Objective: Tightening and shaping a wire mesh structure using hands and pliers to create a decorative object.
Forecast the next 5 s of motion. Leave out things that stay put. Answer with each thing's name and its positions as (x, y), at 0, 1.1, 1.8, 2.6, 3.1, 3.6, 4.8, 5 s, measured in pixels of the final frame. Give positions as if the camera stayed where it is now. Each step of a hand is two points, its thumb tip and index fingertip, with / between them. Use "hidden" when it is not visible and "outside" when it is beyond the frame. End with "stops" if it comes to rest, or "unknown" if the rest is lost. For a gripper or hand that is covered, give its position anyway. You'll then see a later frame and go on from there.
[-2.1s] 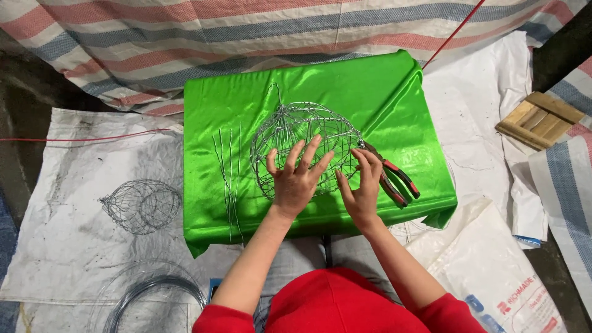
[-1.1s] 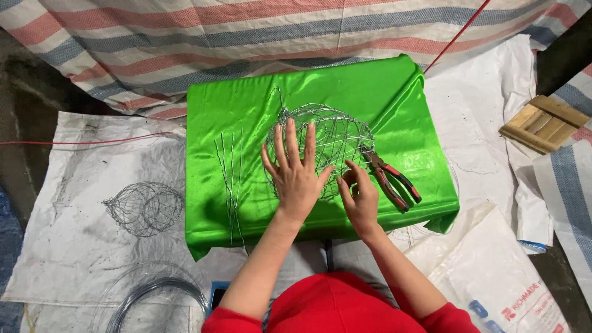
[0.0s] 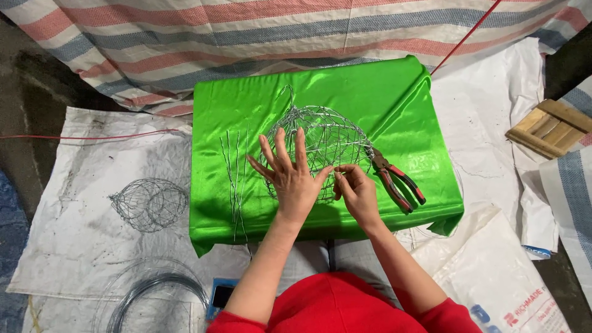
left hand: (329, 169)/(301, 127) (336, 164)/(298, 132) (332, 164)/(293, 130) (332, 166)/(284, 127) (334, 173)/(282, 133) (320, 171)/(261, 142) (302, 155)/(274, 135) (297, 160)/(273, 136)
right hand: (336, 175)/(334, 170) (323, 193)/(329, 167) (317, 200)/(329, 170) (318, 199)/(327, 168) (337, 157)/(341, 130) (360, 152)/(379, 128) (354, 161)/(371, 130) (372, 157)/(374, 132)

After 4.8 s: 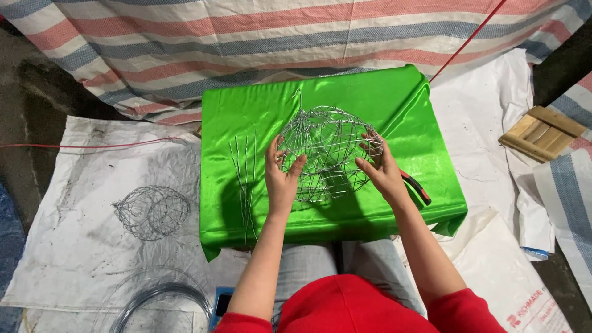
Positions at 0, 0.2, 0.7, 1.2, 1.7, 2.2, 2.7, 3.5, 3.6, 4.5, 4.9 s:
teardrop wire mesh cage with hook: (327, 154) (327, 153) (345, 162) (322, 166) (325, 167) (321, 169) (322, 169) (316, 144) stops
left hand: (306, 154)/(278, 136) (302, 158)/(278, 136) (303, 227)/(302, 173) (268, 172)/(280, 140) (289, 158)/(287, 139) (288, 161)/(287, 142) (288, 162)/(287, 143) (304, 164)/(281, 147) (304, 164)/(283, 148) (300, 163)/(283, 148) (299, 164)/(281, 148)
right hand: (356, 160)/(371, 130) (373, 155)/(374, 132) (403, 173)/(386, 142) (356, 196)/(360, 155) (372, 154)/(378, 127) (327, 120)/(322, 121) (329, 120)/(328, 124) (316, 85)/(315, 97) (317, 86)/(316, 97) (368, 37)/(349, 63) (372, 51)/(348, 69)

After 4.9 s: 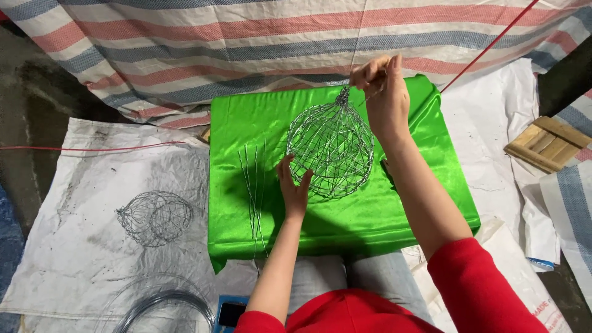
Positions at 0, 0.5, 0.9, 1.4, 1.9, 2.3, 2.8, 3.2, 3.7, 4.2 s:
teardrop wire mesh cage with hook: (330, 149) (330, 147) (325, 149) (322, 147) (324, 146) (318, 149) (357, 140) (360, 139) (357, 141) (367, 134)
left hand: (312, 170)/(294, 154) (315, 172)/(287, 151) (331, 185)/(283, 151) (317, 182)/(282, 153) (309, 186)/(275, 158) (313, 187)/(277, 157) (346, 131)/(305, 86) (351, 105)/(328, 77) (338, 106)/(334, 95) (339, 95)/(333, 87)
right hand: (400, 61)/(372, 78) (380, 138)/(379, 123) (352, 175)/(373, 142) (345, 186)/(367, 146) (361, 185)/(375, 151) (372, 204)/(379, 176) (374, 200)/(384, 176) stops

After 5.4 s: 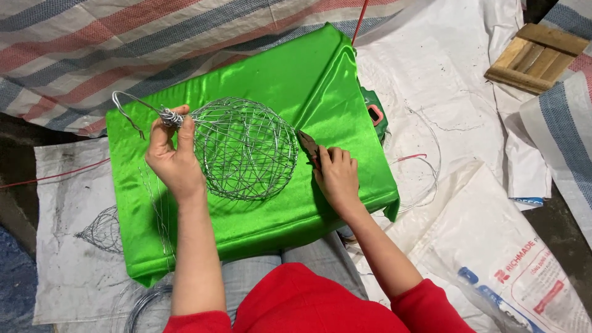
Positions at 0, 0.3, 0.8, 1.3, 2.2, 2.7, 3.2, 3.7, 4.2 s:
teardrop wire mesh cage with hook: (242, 148) (245, 148) (243, 152) (233, 164) (243, 158) (244, 157) (247, 156) stops
left hand: (189, 116)/(185, 110) (194, 118)/(190, 111) (195, 125)/(189, 114) (204, 134)/(197, 125) (260, 190)/(195, 161) (264, 187)/(198, 160) stops
right hand: (317, 173)/(321, 146) (280, 162)/(289, 129) (252, 180)/(258, 130) (256, 186)/(257, 139) (268, 178)/(268, 143) (268, 179)/(267, 143) (270, 180)/(271, 141) (272, 188)/(273, 146) (282, 193)/(275, 147)

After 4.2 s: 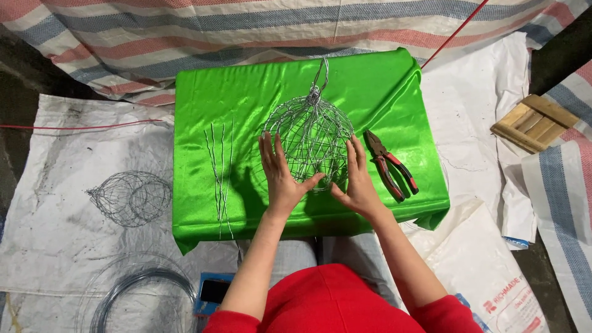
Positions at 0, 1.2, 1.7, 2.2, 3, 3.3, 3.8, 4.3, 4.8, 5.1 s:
bunch of straight wire pieces: (220, 179) (220, 179) (220, 179) (220, 179) (220, 179) (220, 179) (220, 179) (220, 179) (230, 173) (227, 162)
left hand: (327, 176)/(275, 134) (335, 175)/(284, 133) (336, 175)/(285, 134) (326, 183)/(281, 149) (280, 158)/(262, 136) (289, 178)/(262, 152) (291, 179)/(272, 161) (289, 171)/(267, 153) (236, 176)/(226, 166) (249, 172)/(232, 157)

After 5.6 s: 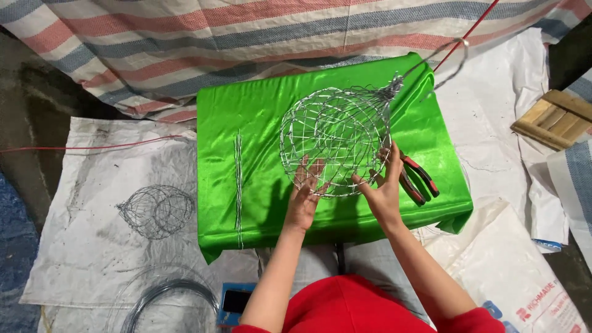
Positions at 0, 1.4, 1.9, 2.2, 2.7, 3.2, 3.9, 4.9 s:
teardrop wire mesh cage with hook: (336, 142) (322, 152) (317, 167) stops
left hand: (310, 183)/(303, 159) (268, 167)/(293, 155) (258, 151)/(269, 134) (264, 152)/(277, 139) (275, 152)/(270, 130) (319, 172)/(289, 125) (318, 165)/(284, 125) (317, 166)/(280, 125)
right hand: (350, 179)/(394, 141) (359, 122)/(349, 104) (359, 169)/(365, 149) (353, 177)/(359, 153) (366, 158)/(372, 131) (339, 159)/(343, 125) (344, 136)/(343, 130) (345, 135)/(343, 125)

